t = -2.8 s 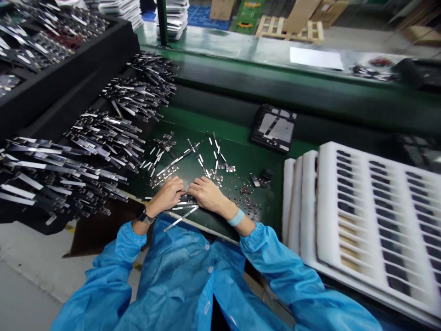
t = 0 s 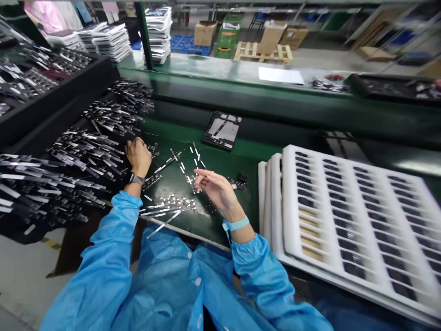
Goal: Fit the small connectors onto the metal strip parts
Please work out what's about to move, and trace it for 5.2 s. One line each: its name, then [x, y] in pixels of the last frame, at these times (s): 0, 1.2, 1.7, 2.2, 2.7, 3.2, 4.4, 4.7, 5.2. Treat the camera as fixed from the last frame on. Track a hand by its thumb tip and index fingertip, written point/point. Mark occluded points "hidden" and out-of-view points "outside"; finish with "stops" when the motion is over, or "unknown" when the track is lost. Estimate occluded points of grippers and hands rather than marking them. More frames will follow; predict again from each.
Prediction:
bunch of short silver flex strips: [169, 206] [169, 206] [169, 206] [169, 206] [169, 206] [169, 206] [164, 216] [162, 220] [160, 213]
small black flex cable with connector: [141, 143] hidden [200, 127] [200, 126] [200, 130] hidden [172, 125] stops
right hand: [206, 176]/[195, 172] [230, 166]/[222, 172] [223, 168]/[217, 175] [218, 174]/[214, 179] [216, 175]/[213, 179] [215, 173]/[213, 179] [155, 230]/[151, 206] [162, 229]/[153, 218] [159, 219]/[155, 216]

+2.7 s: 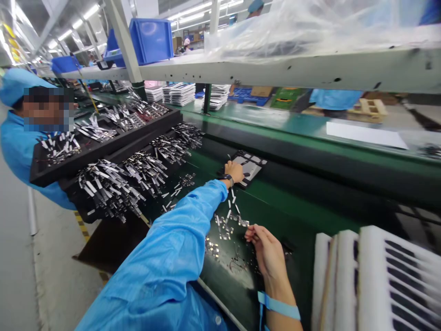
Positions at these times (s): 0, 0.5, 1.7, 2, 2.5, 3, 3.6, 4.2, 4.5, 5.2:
bunch of short silver flex strips: [212, 248] [212, 248] [178, 245] [177, 248] [181, 241] [183, 227] [217, 217] stops
small black flex cable with connector: [244, 171] hidden [216, 161] stops
left hand: [242, 175]/[240, 172] [251, 162]/[249, 163] [154, 236]/[151, 231] [163, 264]/[171, 261] [170, 239]/[170, 242] [187, 223]/[184, 224] [198, 194]/[200, 188] [184, 182]/[184, 178] [184, 179]/[183, 176] [185, 178]/[183, 176]
right hand: [253, 225]/[249, 229] [253, 223]/[248, 228] [171, 256]/[175, 229] [177, 259]/[172, 242] [178, 247]/[175, 242] [187, 239]/[182, 226] [274, 235]/[269, 231] [247, 216]/[244, 213] [241, 220]/[238, 220] [226, 211]/[222, 213]

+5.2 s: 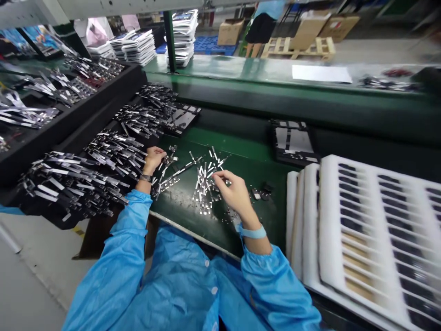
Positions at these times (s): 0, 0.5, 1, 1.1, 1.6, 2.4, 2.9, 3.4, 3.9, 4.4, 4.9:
bunch of long black and silver flex strips: [174, 177] [174, 177] [174, 177] [174, 177] [174, 177] [174, 177] [174, 177] [172, 180] [159, 188] [164, 192] [167, 193]
small black flex cable with connector: [167, 156] [165, 157] [168, 153] [171, 150] [238, 120] [265, 135] [243, 134] stops
left hand: [166, 153]/[163, 153] [163, 148]/[161, 151] [161, 145]/[162, 146] [162, 143]/[165, 143] [238, 112]/[241, 113] [265, 139]/[269, 139] [168, 176]/[168, 173] [163, 192]/[164, 185] [148, 192]/[150, 189] [163, 192]/[163, 194] [165, 193]/[166, 192]
right hand: [213, 176]/[210, 178] [171, 161]/[169, 157] [171, 154]/[172, 156] [172, 150]/[174, 154] [255, 141]/[249, 137] [276, 200]/[266, 201] [228, 188]/[224, 189] [184, 185]/[180, 185] [169, 189]/[168, 179] [172, 191]/[171, 189] [170, 187]/[173, 190]

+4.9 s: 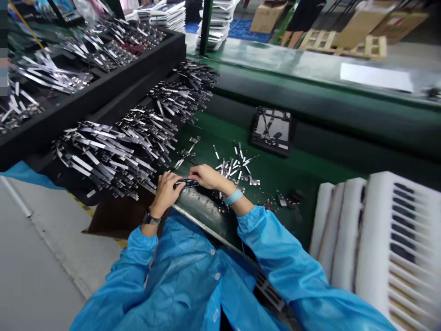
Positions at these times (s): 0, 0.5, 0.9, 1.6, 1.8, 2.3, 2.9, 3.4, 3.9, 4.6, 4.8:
bunch of long black and silver flex strips: [187, 183] [191, 183] [191, 182] [196, 183] [196, 183] [196, 183] [197, 183] [210, 185] [232, 155] [247, 172] [245, 173]
left hand: [183, 183]/[183, 182] [189, 183]/[189, 182] [189, 182]/[190, 182] [193, 183]/[195, 183] [193, 183]/[194, 183] [193, 183]/[194, 183] [192, 184]/[194, 185] [197, 181]/[202, 171] [224, 146]/[221, 159] [242, 158]/[236, 174] [239, 160]/[233, 176]
right hand: [189, 177]/[191, 181] [194, 181]/[195, 182] [194, 180]/[197, 182] [195, 182]/[199, 185] [195, 182]/[198, 186] [196, 182]/[199, 185] [195, 183]/[200, 186] [205, 179]/[213, 186] [233, 153]/[234, 169] [244, 175]/[243, 190] [246, 175]/[243, 189]

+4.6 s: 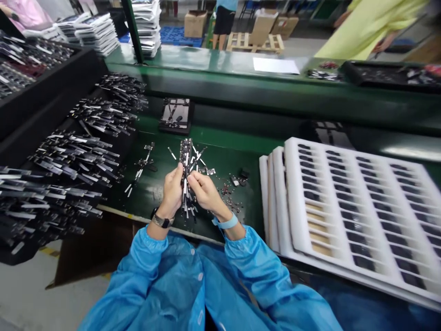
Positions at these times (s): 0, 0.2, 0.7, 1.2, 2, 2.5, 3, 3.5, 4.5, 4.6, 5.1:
bunch of long black and silver flex strips: [186, 173] [185, 175] [184, 176] [180, 176] [184, 173] [174, 179] [173, 180] [175, 186] [175, 186] [176, 187] [173, 189]
left hand: [183, 161]/[186, 175] [181, 163]/[184, 178] [176, 164]/[181, 184] [174, 167]/[180, 186] [165, 170]/[161, 181] [168, 162]/[170, 169] [161, 160]/[164, 176] [164, 161]/[171, 177] [166, 163]/[171, 178] [168, 162]/[173, 178] [171, 166]/[176, 180]
right hand: [187, 176]/[194, 188] [188, 175]/[194, 187] [186, 178]/[192, 190] [183, 179]/[191, 190] [187, 167]/[191, 178] [177, 174]/[186, 186] [174, 177]/[183, 189] [176, 181]/[184, 192] [176, 180]/[184, 191] [177, 181]/[184, 191] [175, 184]/[184, 193]

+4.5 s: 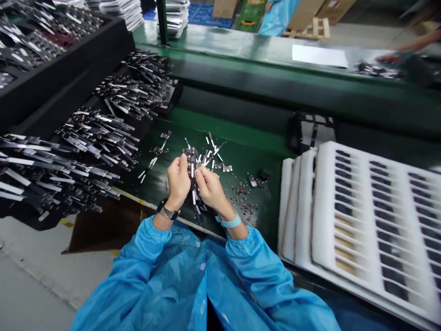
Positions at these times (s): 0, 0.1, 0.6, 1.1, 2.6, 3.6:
bunch of long black and silver flex strips: [192, 177] [192, 178] [190, 180] [191, 180] [199, 183] [197, 189]
left hand: [186, 152]/[188, 168] [188, 152]/[190, 169] [190, 155]/[192, 171] [186, 155]/[186, 173] [197, 161]/[195, 177] [202, 165]/[201, 179]
right hand: [195, 171]/[201, 183] [195, 172]/[200, 183] [193, 175]/[200, 186] [194, 171]/[199, 182] [207, 165]/[210, 178] [206, 171]/[213, 182]

